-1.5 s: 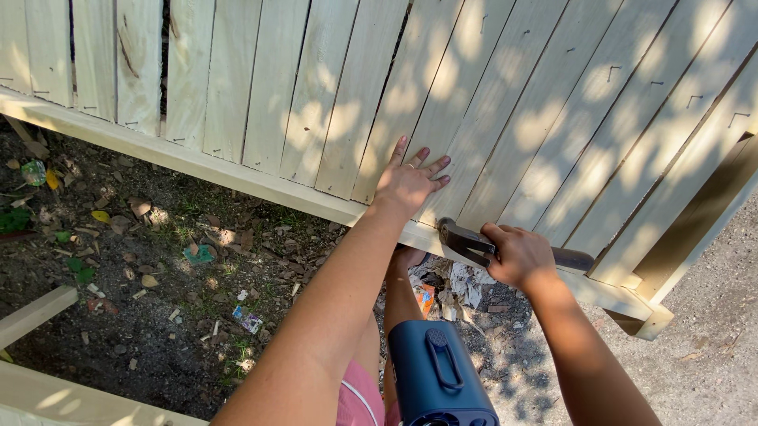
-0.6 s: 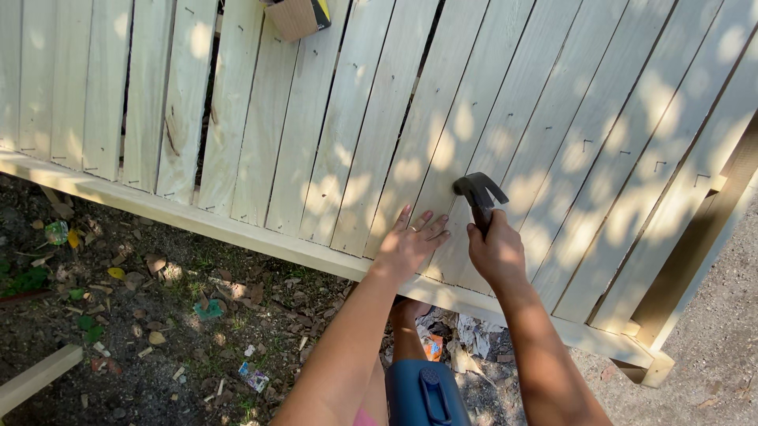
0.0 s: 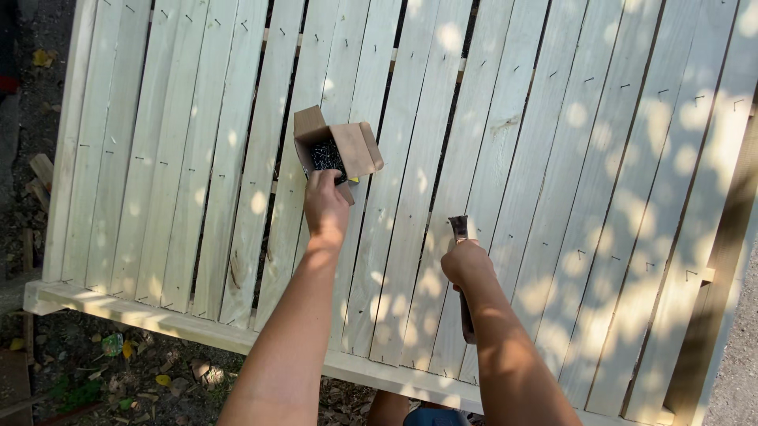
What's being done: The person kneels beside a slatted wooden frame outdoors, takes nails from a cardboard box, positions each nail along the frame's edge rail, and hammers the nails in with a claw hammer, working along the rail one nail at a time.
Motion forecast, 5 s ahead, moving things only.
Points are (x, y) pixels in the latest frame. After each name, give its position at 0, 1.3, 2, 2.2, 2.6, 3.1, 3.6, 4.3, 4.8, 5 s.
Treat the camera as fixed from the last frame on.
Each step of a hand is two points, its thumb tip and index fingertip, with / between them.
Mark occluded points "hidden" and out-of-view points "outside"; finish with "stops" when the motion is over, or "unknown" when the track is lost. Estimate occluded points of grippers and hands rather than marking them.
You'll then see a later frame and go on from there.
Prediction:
claw hammer: (462, 241) (457, 244) (552, 326) (553, 326) (550, 331) (556, 333) (564, 340) (574, 347) stops
small metal nail: hidden (353, 199) (475, 303) (496, 303) (501, 319) (493, 338) (462, 348) (480, 367) (485, 371) (486, 372)
left hand: (333, 187)/(337, 172) (359, 197)/(356, 190) (478, 303)/(476, 298) (499, 304)/(495, 298) (503, 319)/(500, 317) (495, 334)/(493, 328) (465, 349)/(461, 346) (481, 369)/(481, 368) (484, 371)/(484, 371) (484, 373)/(486, 373)
right hand: (456, 259)/(467, 256) (456, 261)/(464, 255) (537, 330)/(550, 335) (544, 335)/(549, 343) (543, 340)/(550, 345) (546, 342)/(556, 347) (556, 352)/(567, 355) (563, 358)/(575, 364) stops

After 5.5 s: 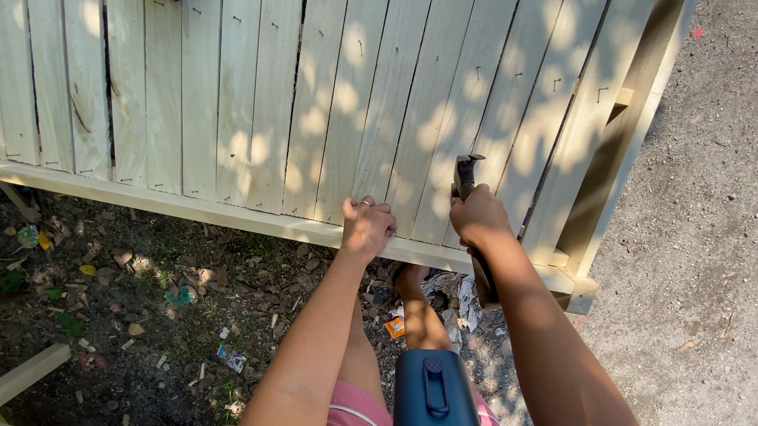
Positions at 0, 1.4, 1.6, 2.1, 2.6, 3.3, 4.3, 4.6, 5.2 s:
claw hammer: (467, 187) (474, 206) (477, 209) (463, 247) (448, 253) (459, 257) (462, 214) (437, 168) (291, 65)
left hand: (388, 234)/(390, 232) (396, 233)/(396, 230) (394, 235)/(395, 232) (392, 232)/(394, 231) (393, 233)/(396, 233) (392, 229)/(397, 224) (380, 210)/(407, 194) (381, 214)/(407, 197) (217, 47)/(216, 33)
right hand: (453, 198)/(470, 205) (460, 215)/(479, 217) (468, 222)/(483, 217) (456, 254)/(459, 238) (443, 259)/(443, 241) (452, 261)/(456, 244) (449, 224)/(458, 213) (425, 181)/(441, 173) (279, 76)/(303, 83)

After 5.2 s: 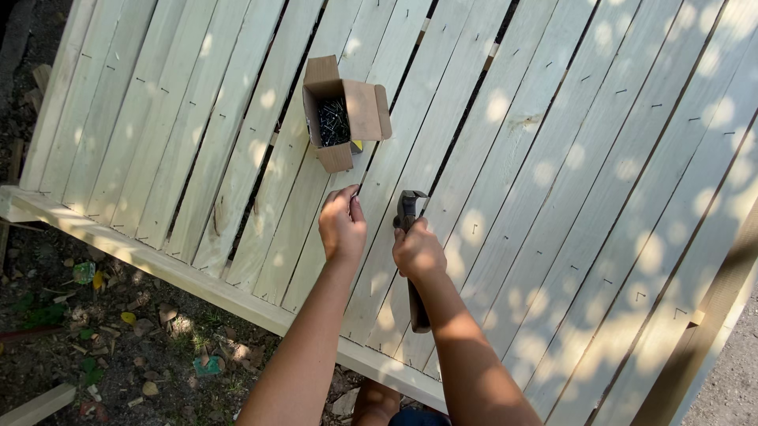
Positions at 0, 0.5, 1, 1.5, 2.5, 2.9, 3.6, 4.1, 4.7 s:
claw hammer: (409, 221) (408, 212) (396, 217) (407, 209) (579, 407) outside outside outside outside
small metal nail: hidden hidden hidden (350, 163) (460, 329) (478, 379) stops
left hand: (354, 198)/(356, 187) (346, 131)/(349, 134) (353, 139)/(355, 139) (354, 166)/(350, 161) (467, 331)/(467, 326) (481, 384)/(478, 378) (475, 382)/(476, 381) (474, 382)/(475, 386) (473, 377)/(474, 375)
right hand: (398, 230)/(413, 236) (395, 221)/(414, 229) (387, 240)/(404, 229) (399, 218)/(415, 220) (569, 406)/(568, 405) outside outside/(546, 425) outside outside

